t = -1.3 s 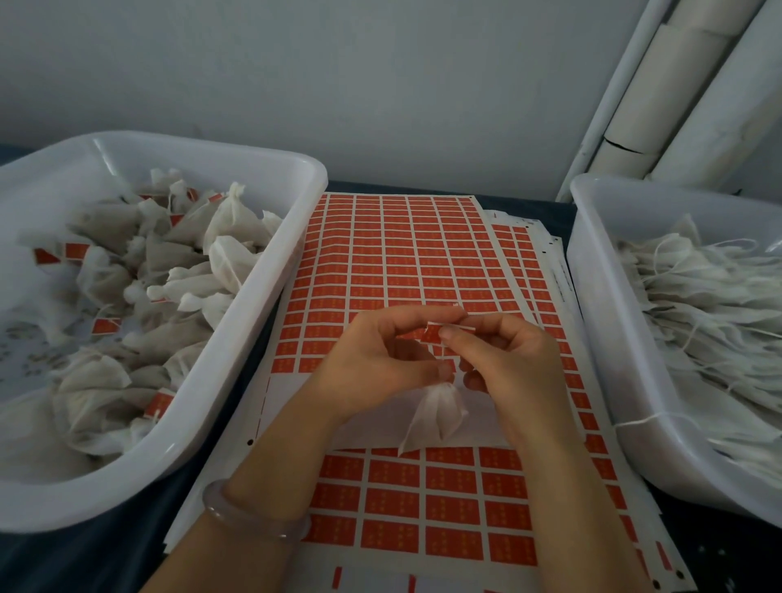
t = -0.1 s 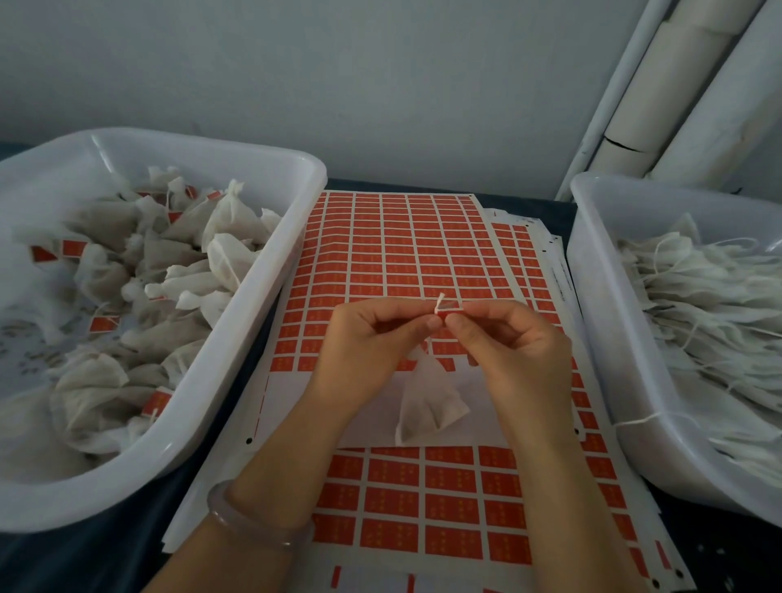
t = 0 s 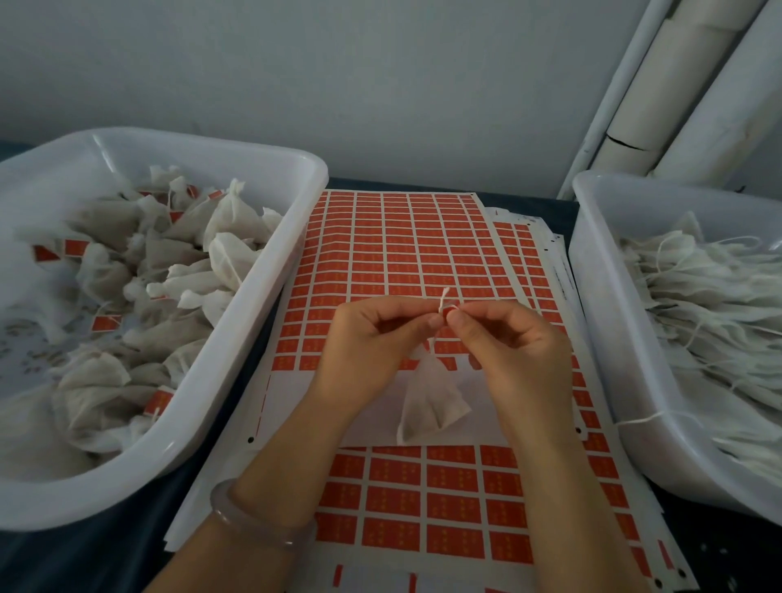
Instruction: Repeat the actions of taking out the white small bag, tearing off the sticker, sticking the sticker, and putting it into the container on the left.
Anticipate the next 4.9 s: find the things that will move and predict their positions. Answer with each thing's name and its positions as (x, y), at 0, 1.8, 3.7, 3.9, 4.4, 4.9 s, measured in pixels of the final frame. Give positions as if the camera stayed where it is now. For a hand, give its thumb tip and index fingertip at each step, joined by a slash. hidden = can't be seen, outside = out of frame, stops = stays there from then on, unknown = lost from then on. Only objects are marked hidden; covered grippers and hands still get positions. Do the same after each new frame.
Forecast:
small white drawstring bag: (431, 399) (254, 191) hidden hidden hidden hidden
red sticker label: (447, 312) (253, 147) hidden hidden hidden hidden
small white drawstring bag: hidden hidden (741, 270) (699, 245) (429, 312) (431, 311)
left hand: (437, 314)/(451, 302) (312, 254)/(347, 257) (709, 239)/(719, 264) (659, 221)/(676, 246) (428, 290)/(427, 246) (431, 304)/(449, 296)
right hand: (447, 310)/(457, 307) (308, 176)/(315, 163) (708, 287)/(660, 264) (651, 251)/(633, 239) (459, 290)/(437, 305) (426, 317)/(433, 307)

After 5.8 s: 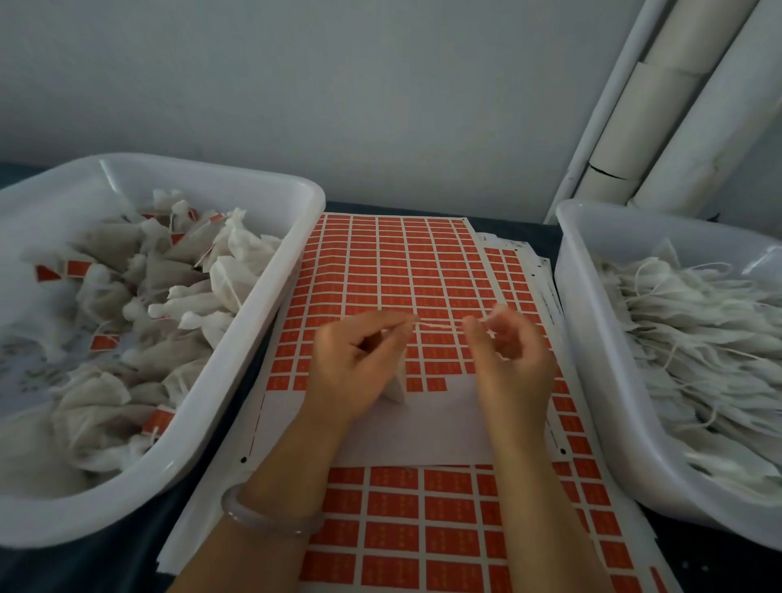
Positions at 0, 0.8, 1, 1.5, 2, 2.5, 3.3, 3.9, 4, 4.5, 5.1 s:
small white drawstring bag: (396, 377) (414, 356) (413, 359) (440, 386) (425, 376) (436, 383) (419, 387) (409, 393) (413, 389) (414, 383) (424, 377)
left hand: (409, 318)/(418, 310) (411, 322)/(412, 314) (406, 340)/(414, 328) (414, 355)/(419, 356) (410, 340)/(431, 355) (422, 341)/(432, 346) (421, 339)/(428, 345) (419, 340)/(426, 341) (421, 339)/(430, 338) (411, 338)/(421, 326) (415, 337)/(436, 344)
right hand: (471, 310)/(475, 311) (437, 326)/(431, 335) (420, 334)/(413, 337) (435, 328)/(435, 348) (423, 337)/(417, 345) (437, 329)/(427, 330) (420, 345)/(408, 337) (419, 353)/(402, 340) (427, 350)/(411, 336) (421, 344)/(421, 347) (427, 334)/(428, 333)

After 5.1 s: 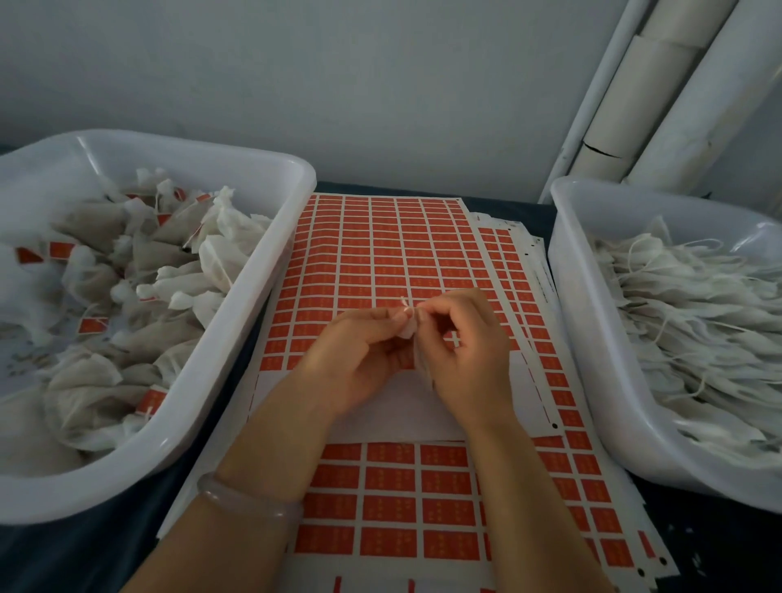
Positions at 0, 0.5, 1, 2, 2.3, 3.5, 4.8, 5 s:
small white drawstring bag: (419, 355) (415, 364) (422, 365) (422, 363) (412, 350) (403, 386) (312, 349) (312, 349)
left hand: (410, 315)/(431, 322) (409, 323)/(427, 325) (411, 320)/(428, 332) (424, 334)/(422, 321) (426, 347)/(430, 335) (415, 342)/(421, 359) (429, 362)/(419, 328) (428, 360)/(419, 329)
right hand: (422, 313)/(422, 311) (414, 324)/(415, 309) (446, 304)/(448, 306) (432, 303)/(420, 316) (423, 313)/(423, 330) (453, 301)/(447, 318) (549, 278)/(479, 292) (542, 280)/(469, 295)

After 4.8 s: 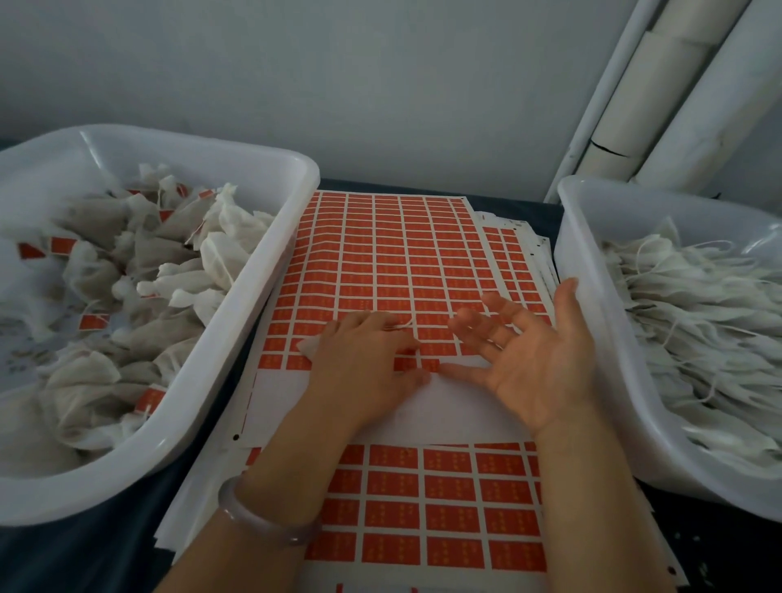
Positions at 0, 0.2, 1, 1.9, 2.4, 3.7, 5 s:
small white drawstring bag: (312, 348) (312, 348) (312, 348) (312, 348) (312, 348) (411, 341) (416, 397)
red sticker label: (419, 364) (419, 364) (419, 364) (426, 363) hidden (467, 298) (404, 396)
left hand: (431, 363)/(422, 327) (430, 361)/(422, 328) (430, 362)/(422, 329) (449, 356)/(427, 340) (411, 312)/(411, 323) (390, 296)/(385, 278) (389, 306)/(398, 301)
right hand: (555, 279)/(483, 292) (548, 281)/(473, 295) (565, 280)/(489, 291) (561, 289)/(501, 296) (527, 289)/(490, 298) (465, 304)/(464, 303) (398, 381)/(404, 380)

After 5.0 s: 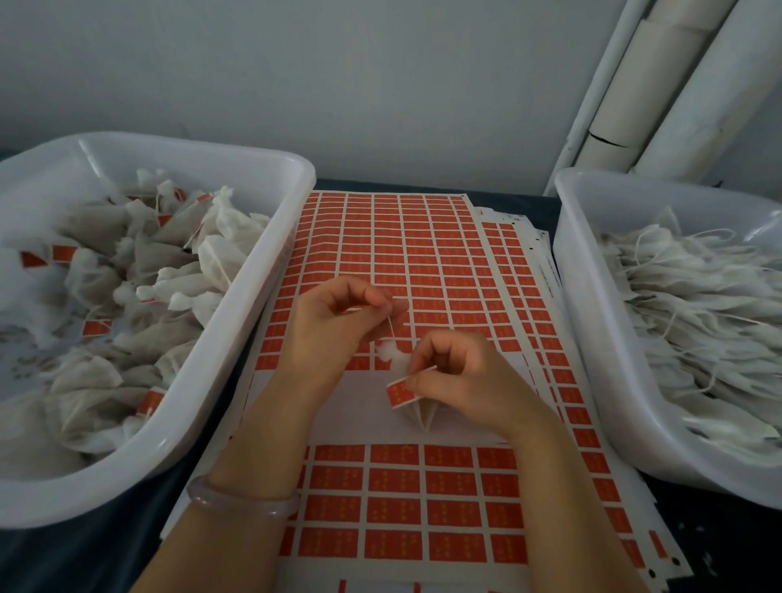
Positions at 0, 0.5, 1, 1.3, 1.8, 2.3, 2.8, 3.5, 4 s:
red sticker label: (402, 393) (417, 325) (418, 326) (414, 334) (415, 331) (420, 315) (432, 313) (433, 309) (431, 305)
left hand: (386, 304)/(395, 299) (415, 326)/(430, 297) (420, 344)/(439, 298) (425, 350)/(441, 299) (425, 349)/(443, 300) (414, 320)/(410, 292) (413, 304)/(421, 296) (425, 315)/(439, 297) (420, 307)/(432, 298)
right hand: (397, 378)/(402, 377) (417, 321)/(431, 302) (423, 318)/(432, 318) (420, 326)/(429, 322) (423, 322)/(429, 318) (431, 316)/(429, 302) (424, 313)/(432, 296) (438, 315)/(433, 297) (435, 305)/(433, 285)

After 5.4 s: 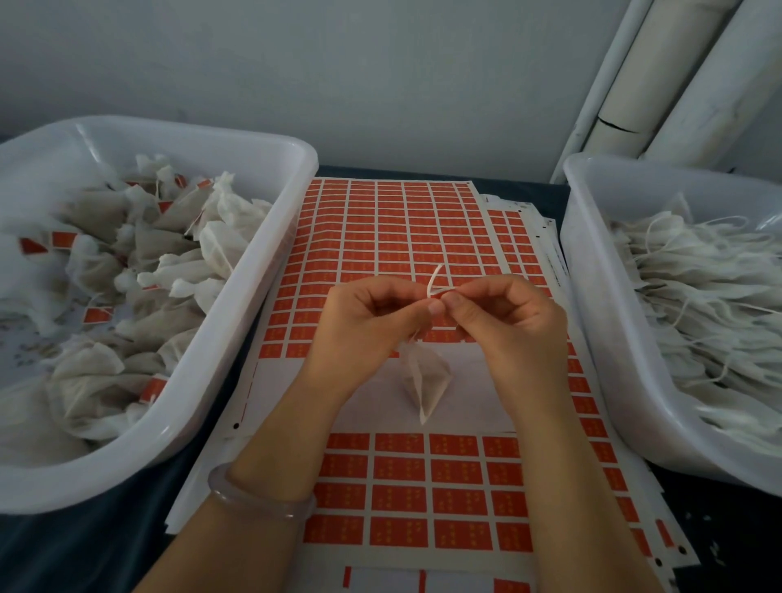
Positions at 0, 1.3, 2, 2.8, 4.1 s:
small white drawstring bag: (425, 378) (389, 333) hidden hidden hidden
red sticker label: (437, 297) (391, 258) hidden hidden hidden
left hand: (442, 301)/(447, 299) (382, 258)/(376, 253) (486, 231)/(505, 220) (622, 293)/(618, 287) (651, 287)/(663, 295)
right hand: (440, 293)/(455, 285) (375, 297)/(382, 291) (453, 244)/(449, 238) (642, 351)/(625, 338) (655, 333)/(641, 315)

